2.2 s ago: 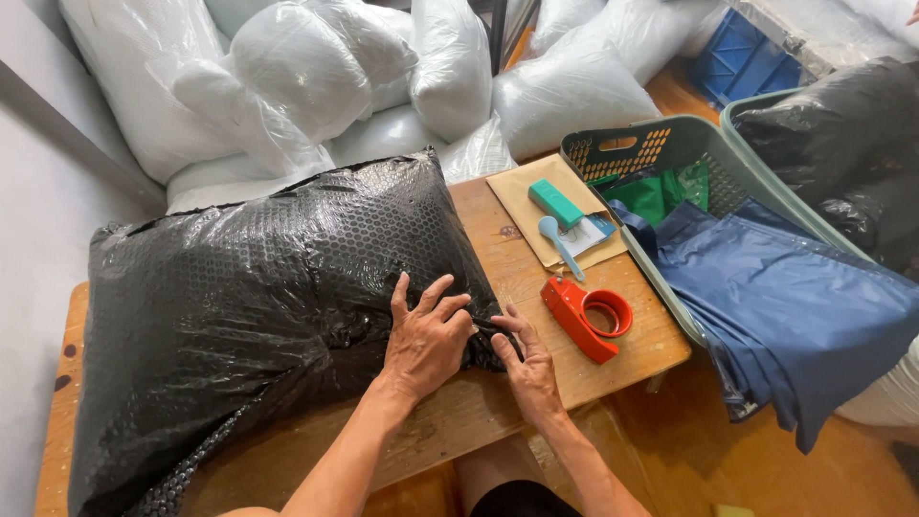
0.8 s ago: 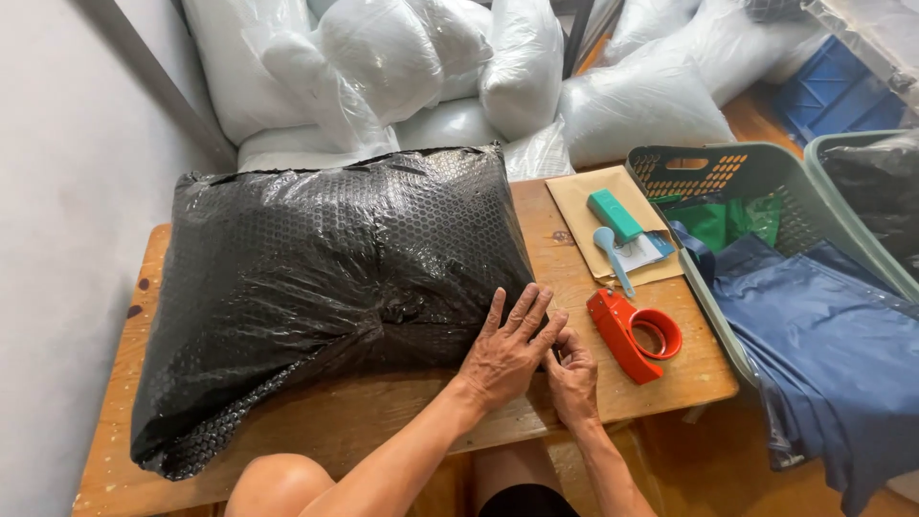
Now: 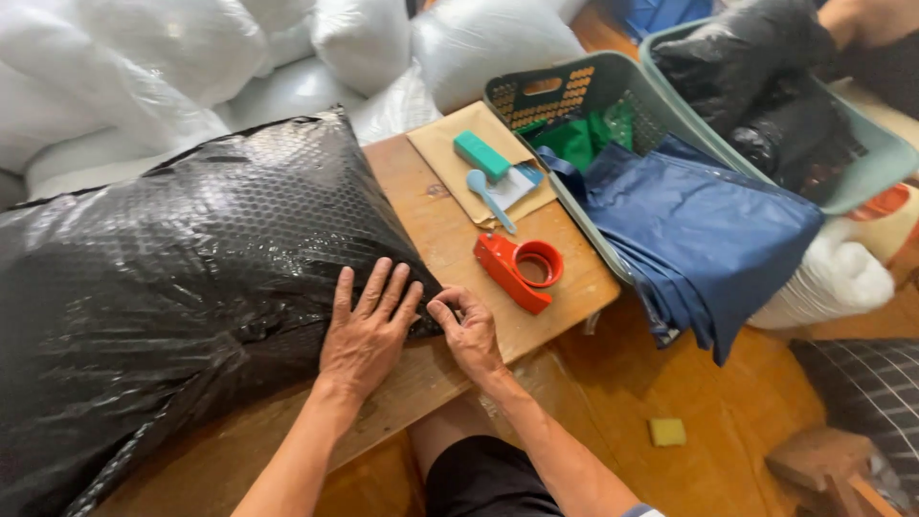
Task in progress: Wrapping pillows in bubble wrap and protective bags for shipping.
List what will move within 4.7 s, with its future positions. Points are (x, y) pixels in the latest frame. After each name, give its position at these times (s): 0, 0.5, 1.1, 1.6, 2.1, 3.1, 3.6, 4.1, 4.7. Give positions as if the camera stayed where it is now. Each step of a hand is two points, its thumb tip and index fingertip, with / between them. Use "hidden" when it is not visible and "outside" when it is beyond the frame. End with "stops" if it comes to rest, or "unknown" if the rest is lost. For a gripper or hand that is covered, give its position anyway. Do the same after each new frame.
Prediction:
black bubble-wrapped pillow: (179, 280) (218, 262) (180, 293) (211, 270) (165, 297) (155, 308) (155, 308) (153, 305) (161, 304)
small piece of clear tape: (592, 323) (592, 323) (598, 321) (611, 331) (453, 306) (405, 301) (402, 300) (399, 295) (414, 287)
left hand: (419, 316)/(420, 285) (421, 309)/(415, 275) (417, 306)/(402, 273) (406, 302)/(397, 305) (409, 297)/(404, 292) (391, 293)/(397, 268) (392, 291)/(394, 262) (391, 290)/(395, 261) (398, 298)/(399, 262)
right hand: (432, 301)/(433, 299) (588, 340)/(584, 351) (598, 329)/(610, 331) (618, 341)/(632, 335) (437, 326)/(491, 253) (413, 298)/(398, 243) (412, 300)/(392, 240) (407, 301)/(390, 241) (407, 309)/(428, 283)

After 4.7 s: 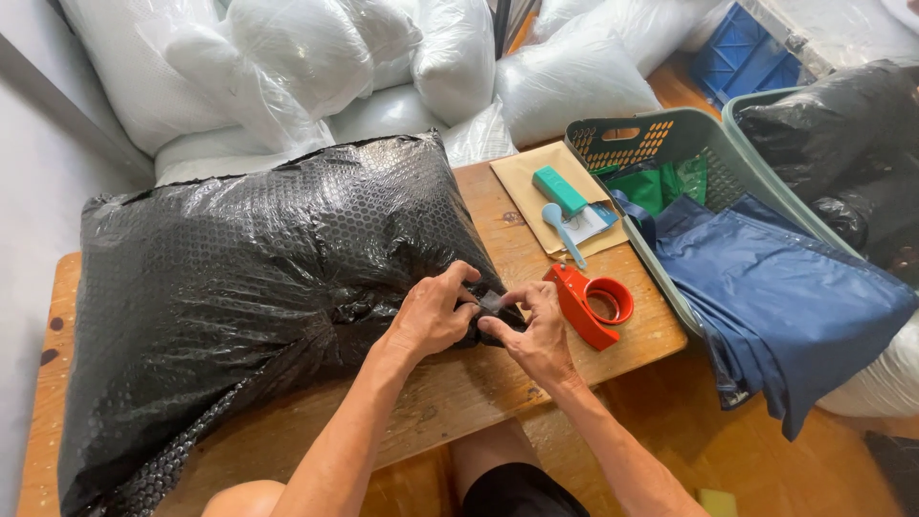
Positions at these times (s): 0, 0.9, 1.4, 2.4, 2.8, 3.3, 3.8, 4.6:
black bubble-wrapped pillow: (273, 280) (275, 277) (274, 276) (274, 275) (270, 274) (271, 273) (274, 274) (304, 282)
left hand: (473, 310)/(478, 276) (471, 306)/(479, 268) (466, 303)/(466, 258) (467, 303)/(462, 272) (463, 295)/(461, 269) (468, 293)/(462, 269) (462, 283)/(461, 269) (195, 315)/(62, 326)
right hand: (479, 321)/(501, 301) (482, 313)/(486, 313) (476, 305)/(507, 285) (487, 293)/(485, 283) (476, 314)/(492, 285) (488, 304)/(494, 287) (487, 288)/(487, 289) (481, 235)/(501, 214)

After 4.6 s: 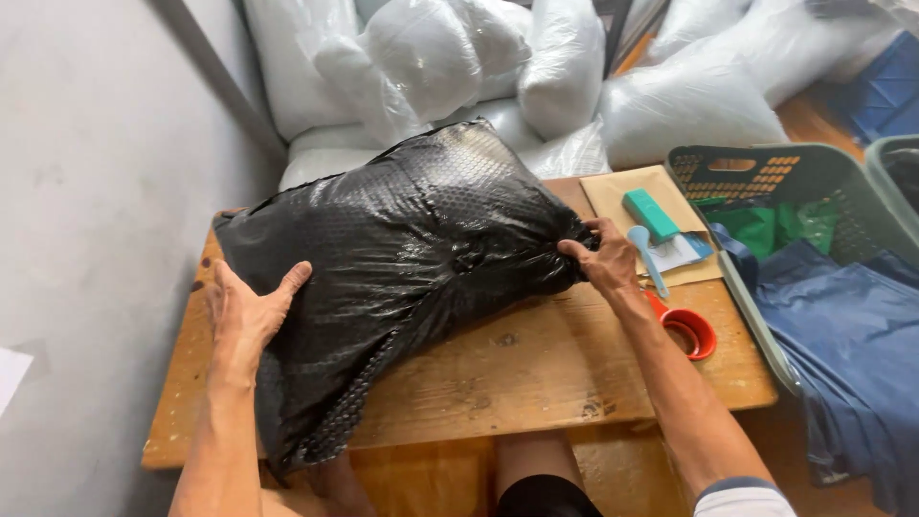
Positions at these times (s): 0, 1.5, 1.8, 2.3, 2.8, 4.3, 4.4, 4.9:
black bubble-wrapped pillow: (395, 258) (366, 281) (369, 280) (377, 277) (375, 278) (368, 281) (372, 278) (379, 276)
left hand: (308, 267)/(216, 260) outside/(375, 466) outside/(384, 467) (401, 477)/(394, 418) (375, 483)/(366, 458) (349, 468)/(339, 469) (346, 464)/(335, 473) (342, 470)/(339, 461)
right hand: (561, 243)/(584, 226) (401, 464)/(400, 476) (406, 463)/(400, 478) (428, 475)/(399, 477) (415, 467)/(402, 481) (327, 459)/(333, 454) (323, 456)/(329, 437) (444, 494)/(446, 483)

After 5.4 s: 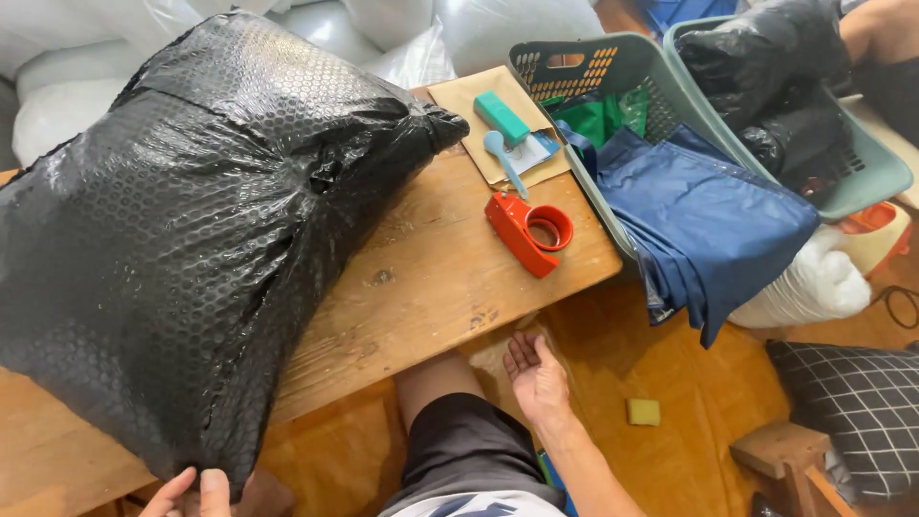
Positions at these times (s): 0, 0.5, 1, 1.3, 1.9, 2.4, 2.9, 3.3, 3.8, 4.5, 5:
black bubble-wrapped pillow: (208, 223) (209, 224) (185, 229) (172, 244) (108, 288) (128, 274) (135, 259) (139, 257) (141, 249) (148, 244) (152, 251)
small piece of clear tape: (524, 322) (526, 322) (506, 338) (326, 441) (215, 454) (241, 435) (198, 473) (199, 471) stops
left hand: (211, 470)/(187, 477) (213, 470)/(191, 478) (218, 468)/(197, 471) (219, 471)/(202, 474) (198, 498)/(174, 494) (227, 478)/(167, 486) (212, 476)/(180, 491) (211, 477)/(181, 491) (210, 476)/(183, 492) (208, 474)/(177, 488) (207, 483)/(175, 493)
right hand: (539, 336)/(531, 338) (526, 333)/(539, 333) (516, 352)/(531, 343) (356, 446)/(354, 410) (232, 453)/(234, 408) (263, 434)/(264, 394) (214, 467)/(191, 425) (212, 463)/(189, 431) (212, 468)/(196, 427) (201, 468)/(199, 441) (194, 471)/(206, 474)

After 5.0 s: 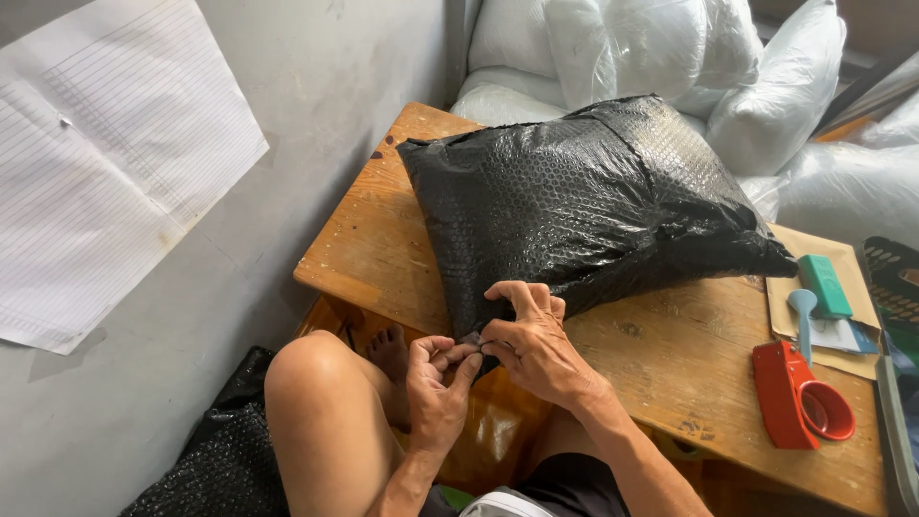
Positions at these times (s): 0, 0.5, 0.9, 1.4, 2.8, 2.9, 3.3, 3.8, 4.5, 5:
left hand: (477, 357)/(452, 347) (471, 354)/(456, 348) (460, 355)/(464, 352) (479, 360)/(455, 357) (441, 324)/(451, 336) (455, 324)/(453, 327) (454, 324)/(451, 327) (458, 319)/(453, 326) (473, 214)/(430, 221) (469, 111)/(443, 154)
right hand: (484, 343)/(488, 351) (481, 338)/(480, 346) (471, 339)/(480, 342) (457, 334)/(480, 322) (450, 349)/(471, 316) (455, 337)/(472, 318) (462, 356)/(469, 318) (491, 328)/(469, 312) (719, 210)/(740, 203) (742, 177)/(729, 225)

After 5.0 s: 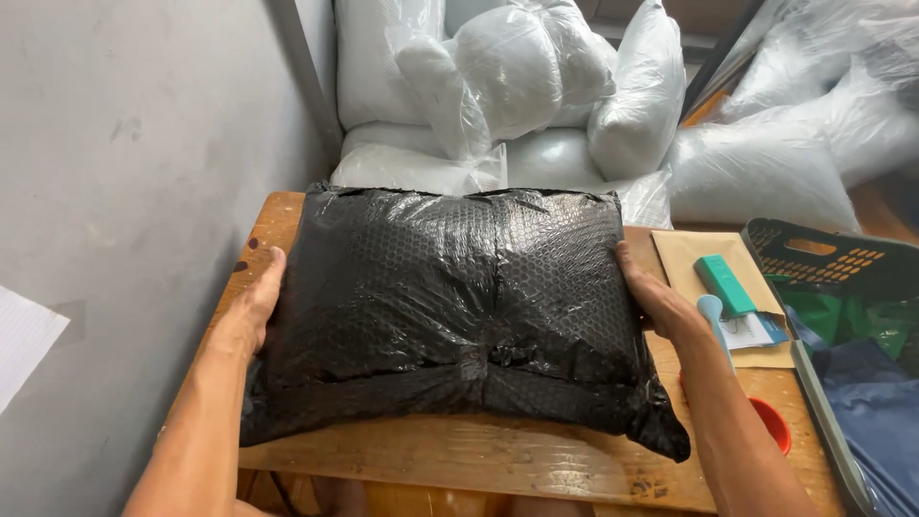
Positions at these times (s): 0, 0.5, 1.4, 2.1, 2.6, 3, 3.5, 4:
black bubble-wrapped pillow: (459, 309) (453, 224) (451, 296) (438, 323) (432, 329) (434, 313) (436, 294) outside
left hand: (295, 233)/(293, 271) (146, 175)/(204, 186) (351, 294)/(290, 248) (337, 312)/(284, 268) (331, 320)/(276, 276) (315, 280)/(298, 266) (325, 279)/(320, 301) unknown
right hand: (609, 230)/(616, 265) (768, 200)/(662, 179) (581, 320)/(631, 286) (573, 370)/(625, 327) (574, 370)/(619, 324) (603, 289)/(619, 308) (620, 285)/(628, 307) outside

